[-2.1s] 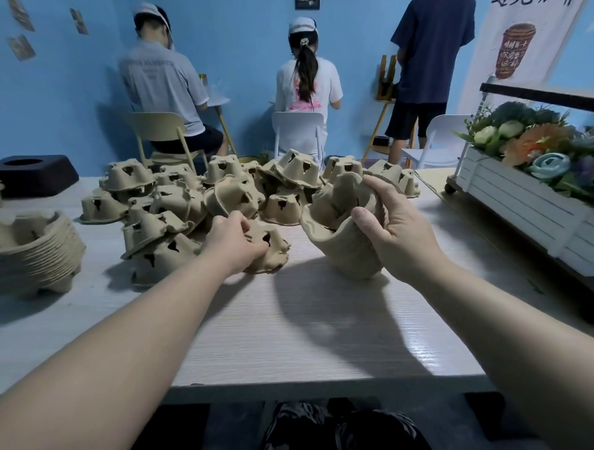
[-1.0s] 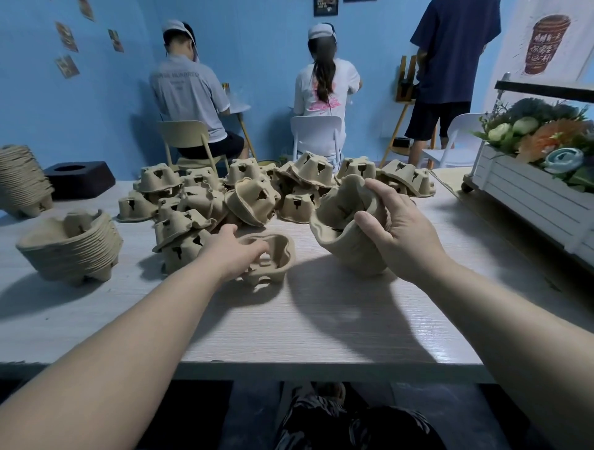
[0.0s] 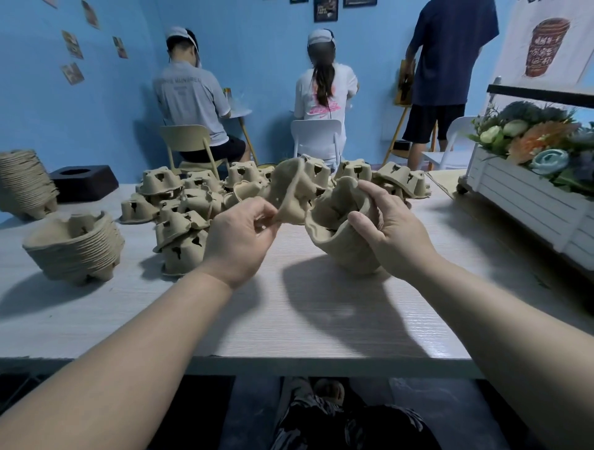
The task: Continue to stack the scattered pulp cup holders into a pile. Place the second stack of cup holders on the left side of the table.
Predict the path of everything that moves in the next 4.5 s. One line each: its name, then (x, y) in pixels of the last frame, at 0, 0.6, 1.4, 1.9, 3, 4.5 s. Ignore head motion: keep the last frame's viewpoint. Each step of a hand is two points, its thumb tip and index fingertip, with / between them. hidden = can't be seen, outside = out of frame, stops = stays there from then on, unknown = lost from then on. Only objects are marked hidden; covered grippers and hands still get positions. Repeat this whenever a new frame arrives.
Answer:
stack of pulp cup holders: (345, 227) (366, 226) (362, 199) (314, 125) (27, 175) (30, 153)
short stack of pulp cup holders: (76, 248) (76, 248) (76, 248) (76, 248) (76, 248) (46, 193)
pulp cup holder: (292, 191) (361, 192) (361, 169) (311, 109) (30, 163) (35, 143)
left hand: (281, 220)/(278, 219) (343, 221)/(342, 217) (362, 198)/(339, 172) (304, 107)/(287, 128) (0, 180)/(6, 168) (8, 146)/(23, 141)
right hand: (352, 214)/(357, 180) (371, 204)/(376, 174) (381, 174)/(374, 186) (327, 118)/(321, 100) (23, 206)/(62, 156) (29, 169)/(62, 131)

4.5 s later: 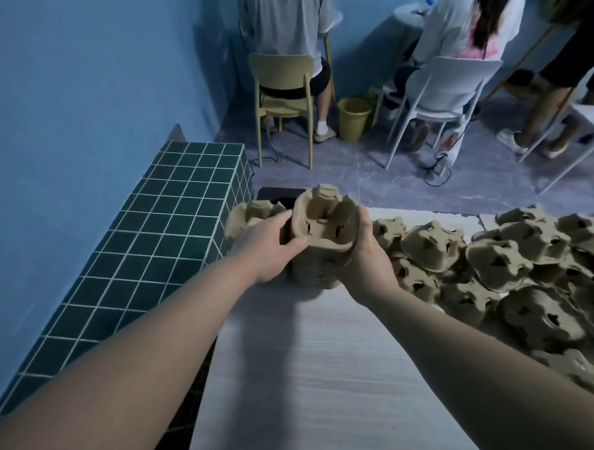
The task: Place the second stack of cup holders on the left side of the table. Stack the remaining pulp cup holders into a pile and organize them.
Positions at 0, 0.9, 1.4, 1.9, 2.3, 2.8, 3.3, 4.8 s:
stack of pulp cup holders: (324, 239) (318, 248) (318, 239) (317, 238) (318, 247) (318, 243) (320, 242) (371, 253)
small bunch of nested pulp cup holders: hidden (293, 181) (257, 217) (255, 205) (291, 191) (321, 220) (322, 222) hidden
pulp cup holder: (576, 378) (576, 378) (576, 378) (576, 378) (576, 378) (576, 378) (576, 378) outside
left hand: (306, 236)/(290, 206) (272, 178)/(256, 194) (239, 210)/(222, 223) (234, 197)/(220, 212) (267, 188)/(253, 208) (302, 214)/(285, 222) (312, 220)/(289, 210) (568, 350)/(548, 319)
right hand: (327, 264)/(361, 203) (326, 245)/(341, 206) (323, 249)/(323, 235) (323, 249)/(322, 238) (319, 246)/(353, 195) (337, 253)/(349, 204) (341, 253)/(356, 208) outside

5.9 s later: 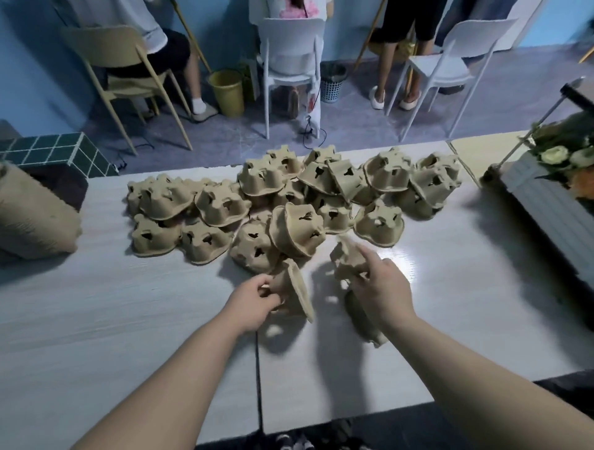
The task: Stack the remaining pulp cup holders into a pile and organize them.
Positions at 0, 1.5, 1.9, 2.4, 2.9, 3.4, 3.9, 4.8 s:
pulp cup holder: (291, 290) (292, 299) (294, 300) (300, 304) (314, 304) (311, 296) (311, 290) (311, 290)
pulp cup holder: (348, 260) (337, 267) (304, 289) (303, 298) (320, 300) (318, 290) (318, 284) (319, 283)
pulp cup holder: (364, 320) (364, 320) (364, 320) (364, 320) (395, 310) (406, 270) (410, 273) (404, 253)
left hand: (278, 298)/(283, 288) (270, 290)/(267, 281) (268, 294)/(268, 280) (282, 295)/(278, 279) (294, 297)/(293, 277) (291, 290)/(283, 271) (293, 284)/(284, 266) (292, 283)/(285, 266)
right hand: (349, 273)/(349, 241) (359, 261)/(357, 261) (333, 291)/(335, 300) (328, 296)/(329, 303) (368, 310)/(376, 280) (372, 276)/(377, 271) (383, 294)/(387, 302) (382, 276)/(386, 263)

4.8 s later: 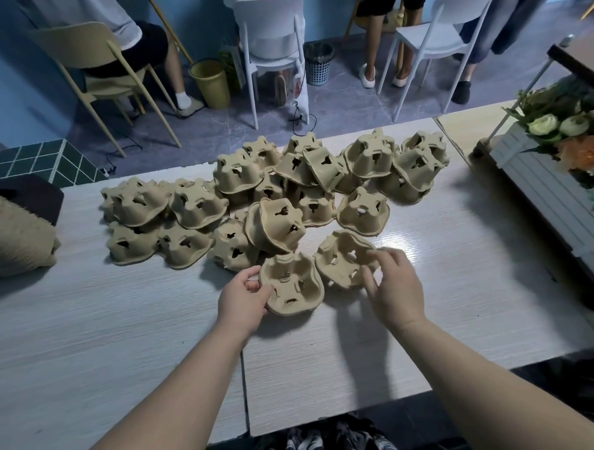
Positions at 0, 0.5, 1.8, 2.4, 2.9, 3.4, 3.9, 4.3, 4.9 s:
pulp cup holder: (291, 288) (290, 289) (319, 282) (352, 267) (361, 264) (366, 264) (368, 262) (363, 259) (354, 255)
pulp cup holder: (346, 260) (342, 264) (322, 255) (370, 243) (403, 236) hidden hidden hidden hidden
pulp cup holder: (278, 225) (278, 225) (278, 225) (286, 225) (329, 222) (366, 253) (362, 255) (358, 254) (353, 250)
left hand: (271, 282)/(264, 265) (265, 284)/(260, 267) (295, 272)/(286, 257) (272, 227)/(270, 223) (311, 250)/(313, 244) (350, 278)/(352, 274) (358, 280)/(355, 272) (291, 227)/(265, 208) (295, 232)/(253, 208)
right hand: (363, 269)/(367, 255) (364, 261)/(369, 264) (339, 273)/(341, 266) (381, 256)/(382, 249) (386, 256)/(384, 252) (389, 260)/(389, 255) (387, 256)/(387, 247) (383, 255)/(384, 244) (373, 251)/(375, 245)

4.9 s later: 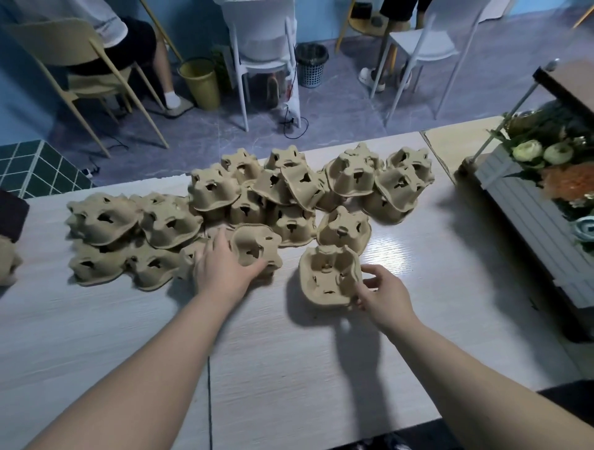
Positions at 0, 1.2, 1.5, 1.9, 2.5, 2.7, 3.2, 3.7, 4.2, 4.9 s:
pulp cup holder: (330, 281) (336, 286) (335, 286) (347, 284) (406, 267) (406, 264) (411, 262) (406, 261) (399, 259) (392, 259)
pulp cup holder: (255, 249) (337, 271) (335, 274) (348, 276) (408, 260) (408, 256) (414, 254) (408, 252) (401, 250) (395, 252)
pulp cup holder: (343, 229) (343, 229) (343, 229) (343, 229) (350, 231) (351, 230) (349, 246) (335, 242) (328, 253) (349, 220)
left hand: (268, 257)/(225, 229) (345, 299)/(330, 281) (311, 272)/(295, 263) (322, 283)/(316, 270) (361, 240)/(341, 207) (366, 244)/(355, 216) (358, 245)/(340, 234) (337, 235)/(334, 248) (318, 225)/(311, 237) (335, 228)/(342, 231)
right hand: (349, 277)/(353, 270) (352, 280)/(354, 273) (355, 282)/(355, 272) (366, 271)/(368, 269) (431, 262)/(435, 255) (433, 260)/(436, 252) (441, 258)/(442, 249) (433, 251)/(431, 248) (426, 251)/(423, 249) (415, 255)/(411, 249)

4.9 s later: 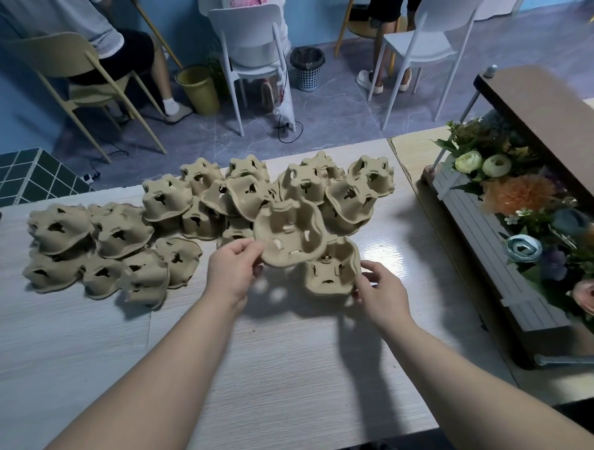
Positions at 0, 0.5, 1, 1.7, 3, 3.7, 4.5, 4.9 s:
pulp cup holder: (332, 273) (325, 275) (316, 268) (306, 258) (304, 265) (304, 263) (294, 258) (290, 267)
pulp cup holder: (290, 232) (322, 260) (316, 259) (306, 250) hidden hidden hidden hidden
pulp cup holder: (249, 197) (249, 197) (249, 197) (251, 197) (301, 252) (304, 255) (294, 250) (290, 261)
pulp cup holder: (351, 199) (351, 199) (351, 199) (351, 199) (351, 199) (351, 199) (345, 208) (337, 215)
left hand: (265, 242)/(269, 245) (296, 263)/(297, 262) (285, 258)/(277, 255) (245, 205)/(239, 207) (290, 281)/(288, 274) (289, 260)/(273, 243) (284, 259)/(271, 244) (273, 272)/(267, 252)
right hand: (353, 270)/(353, 263) (364, 262)/(347, 268) (338, 262)/(339, 257) (329, 253)/(329, 248) (337, 253)/(325, 260) (339, 240)/(350, 233) (348, 208)/(367, 196) (340, 222)/(356, 215)

